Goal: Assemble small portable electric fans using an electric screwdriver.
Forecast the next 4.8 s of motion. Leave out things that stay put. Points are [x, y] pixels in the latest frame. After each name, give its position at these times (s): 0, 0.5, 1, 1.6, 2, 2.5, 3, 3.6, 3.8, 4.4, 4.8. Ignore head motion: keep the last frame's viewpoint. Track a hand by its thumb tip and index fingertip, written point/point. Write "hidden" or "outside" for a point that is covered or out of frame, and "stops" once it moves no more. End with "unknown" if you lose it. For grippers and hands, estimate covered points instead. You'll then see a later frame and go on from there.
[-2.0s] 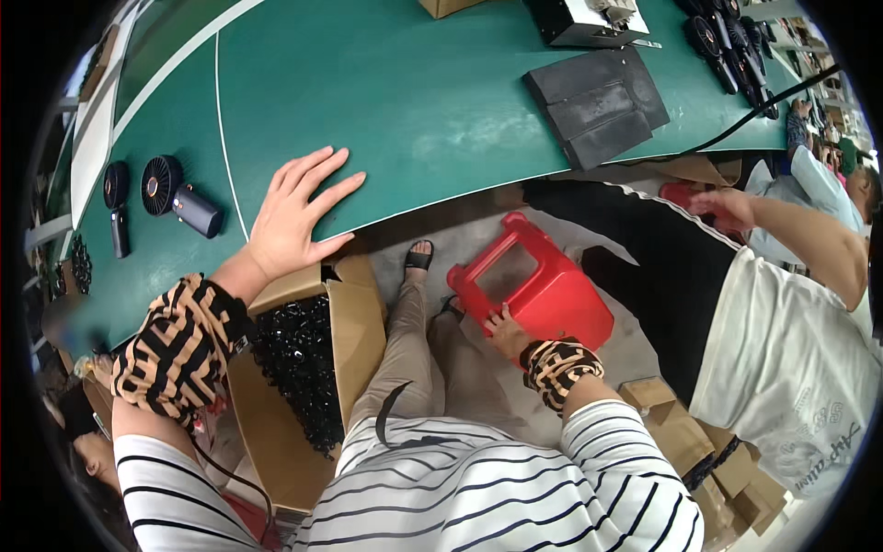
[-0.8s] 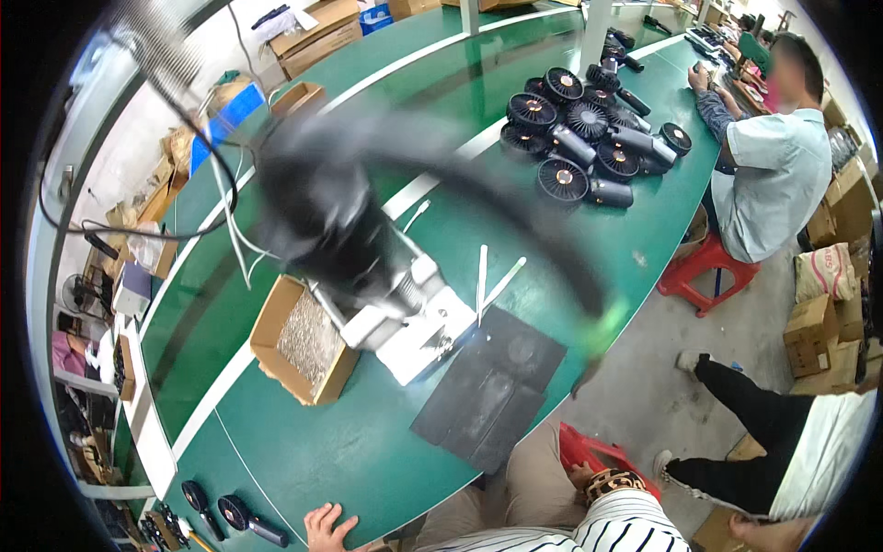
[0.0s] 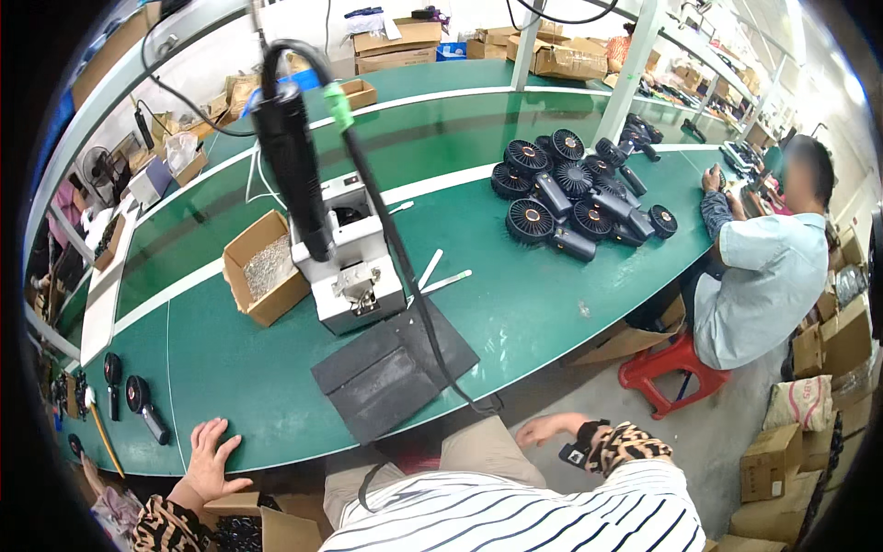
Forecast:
black electric screwdriver: [292, 168] [292, 168] [292, 168] [292, 168] [316, 151] [393, 245] [273, 260] [250, 278] [243, 299] [250, 290] [249, 346]
black foam pad: [395, 370] [389, 362] [369, 369] [356, 379] stops
dark handheld fan: [546, 229] [520, 213] [508, 241] [397, 339] [402, 345] [420, 346] [403, 350] [396, 356] stops
left hand: [250, 484]/[235, 442] [389, 411]/[370, 379] [357, 424]/[348, 381] [377, 381]/[362, 335] [392, 372]/[373, 328] [408, 372]/[386, 335] [391, 374]/[371, 342] [385, 380]/[363, 345] stops
right hand: [518, 447]/[514, 446] [509, 239]/[505, 195] [546, 212]/[530, 177] [417, 198]/[417, 134] [352, 112]/[373, 57] [472, 148]/[445, 113] [390, 142]/[348, 116] [339, 190]/[308, 158] [340, 213]/[309, 165] [330, 194]/[308, 158] [345, 273]/[306, 207]

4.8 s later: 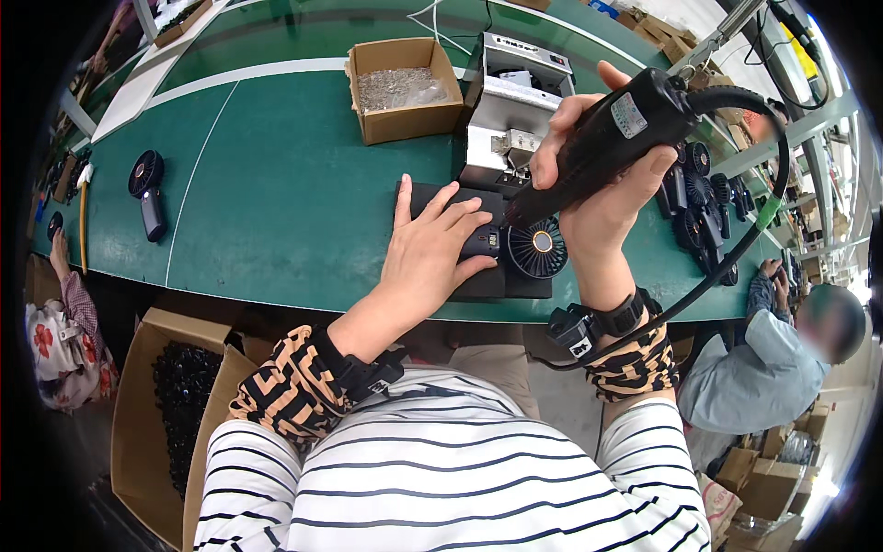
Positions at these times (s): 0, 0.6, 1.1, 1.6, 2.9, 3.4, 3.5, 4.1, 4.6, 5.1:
black electric screwdriver: [604, 145] [607, 157] [628, 166] hidden [600, 153] [603, 193] [600, 207] [601, 98] [622, 198] [616, 227]
left hand: [485, 261]/[485, 219] [491, 264]/[487, 217] [503, 254]/[493, 238] [495, 254]/[489, 249] [484, 260]/[482, 220] stops
right hand: [690, 160]/[591, 62] [691, 182]/[596, 78] [733, 203]/[613, 65] unknown

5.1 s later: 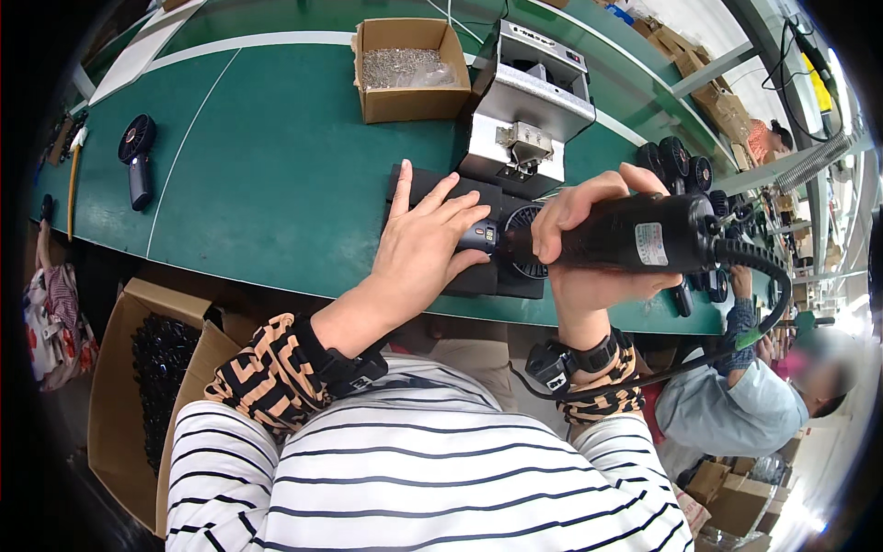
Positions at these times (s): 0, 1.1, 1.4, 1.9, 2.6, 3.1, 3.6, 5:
black electric screwdriver: [621, 235] [661, 30] stops
dark handheld fan: [502, 237] [437, 168] [372, 145] [382, 163] [458, 199] [454, 191] [479, 207] [504, 230]
dark handheld fan: hidden hidden [663, 233] [674, 236] [684, 277] stops
left hand: [478, 257]/[483, 211] [427, 210]/[420, 195] [369, 175]/[370, 172] [378, 196]/[378, 195] [440, 235]/[435, 214] [437, 228]/[435, 214] [451, 245]/[448, 218] [474, 269]/[464, 229]
right hand: [699, 299]/[624, 147] [699, 144]/[689, 108] [646, 239]/[671, 222] [653, 232]/[666, 213] [535, 199]/[527, 182] [532, 211]/[524, 194] [548, 201]/[546, 163] [536, 207]/[526, 165]

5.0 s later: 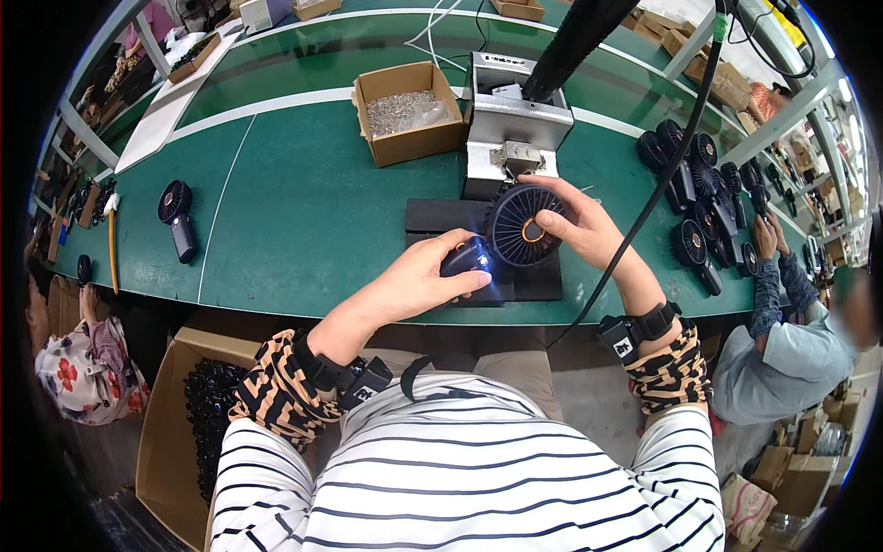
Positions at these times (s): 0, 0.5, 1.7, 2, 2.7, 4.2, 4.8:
black electric screwdriver: [577, 39] [577, 39] [577, 39] [577, 39] [618, 42] [563, 118] [577, 81]
dark handheld fan: [502, 239] [504, 243] [205, 207] [202, 216] stops
dark handheld fan: [695, 253] [695, 253] [706, 232] [597, 211] [510, 245] stops
left hand: [489, 280]/[479, 247] [485, 276]/[484, 250] [225, 219]/[195, 197] [517, 260]/[507, 194] [483, 269]/[486, 226] [493, 268]/[492, 227] [493, 267]/[490, 226]
right hand: [535, 215]/[523, 179] [539, 216]/[525, 187] [724, 220]/[731, 196] [678, 186]/[637, 143] [630, 25]/[629, 3] [647, 114]/[565, 52] [658, 76]/[587, 15]

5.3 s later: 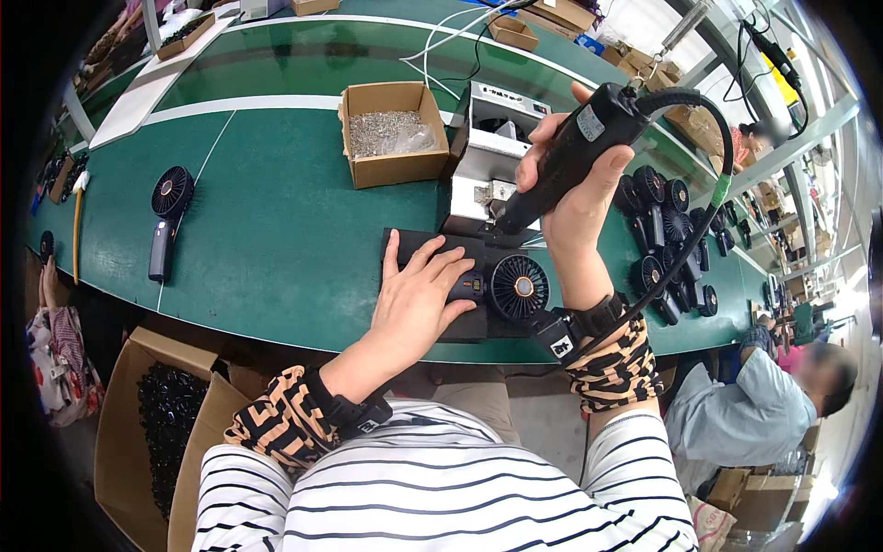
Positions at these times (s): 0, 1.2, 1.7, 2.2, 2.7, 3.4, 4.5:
black electric screwdriver: [573, 157] [576, 234] [608, 147] [593, 188] [586, 248] [581, 331] [599, 59]
dark handheld fan: [493, 287] [487, 279] [495, 286] [490, 287] [487, 293] [488, 288] [314, 203]
dark handheld fan: [654, 284] [654, 284] [654, 284] [654, 284] [654, 284] [654, 284] [644, 265]
left hand: [466, 305]/[466, 264] [466, 304]/[468, 264] [467, 304]/[468, 265] [467, 301]/[468, 261] [466, 301]/[466, 263] [467, 305]/[471, 258] [321, 235]/[312, 219]
right hand: [640, 158]/[572, 87] [643, 260]/[550, 173] [683, 162]/[613, 74] [673, 210]/[590, 108] [658, 286]/[583, 167] [631, 335]/[554, 218] [633, 276]/[653, 250]

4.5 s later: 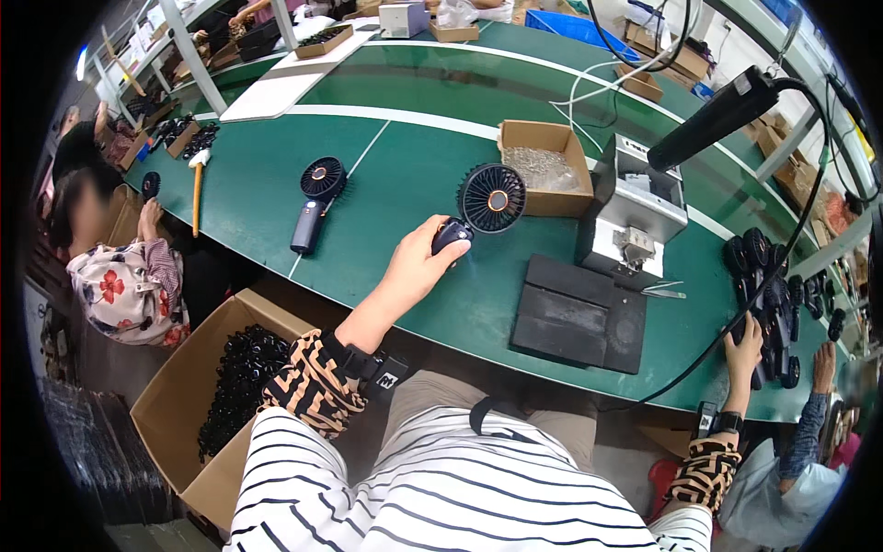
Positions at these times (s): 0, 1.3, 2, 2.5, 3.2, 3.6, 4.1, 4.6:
black electric screwdriver: [712, 119] [725, 167] [701, 196] [696, 217] [694, 210] [692, 252] [682, 285] [703, 199]
dark handheld fan: [476, 215] [378, 204] [378, 204] [378, 204] hidden hidden hidden hidden
dark handheld fan: [740, 324] [606, 318] stops
left hand: [466, 246]/[457, 231] [569, 331]/[584, 292] [584, 331]/[591, 291] stops
right hand: [728, 333]/[749, 310] [756, 150]/[735, 131] [758, 198]/[709, 133] [758, 228]/[702, 148] [750, 217]/[700, 145] [745, 274]/[696, 186] [727, 317]/[669, 230] [759, 216]/[714, 139]

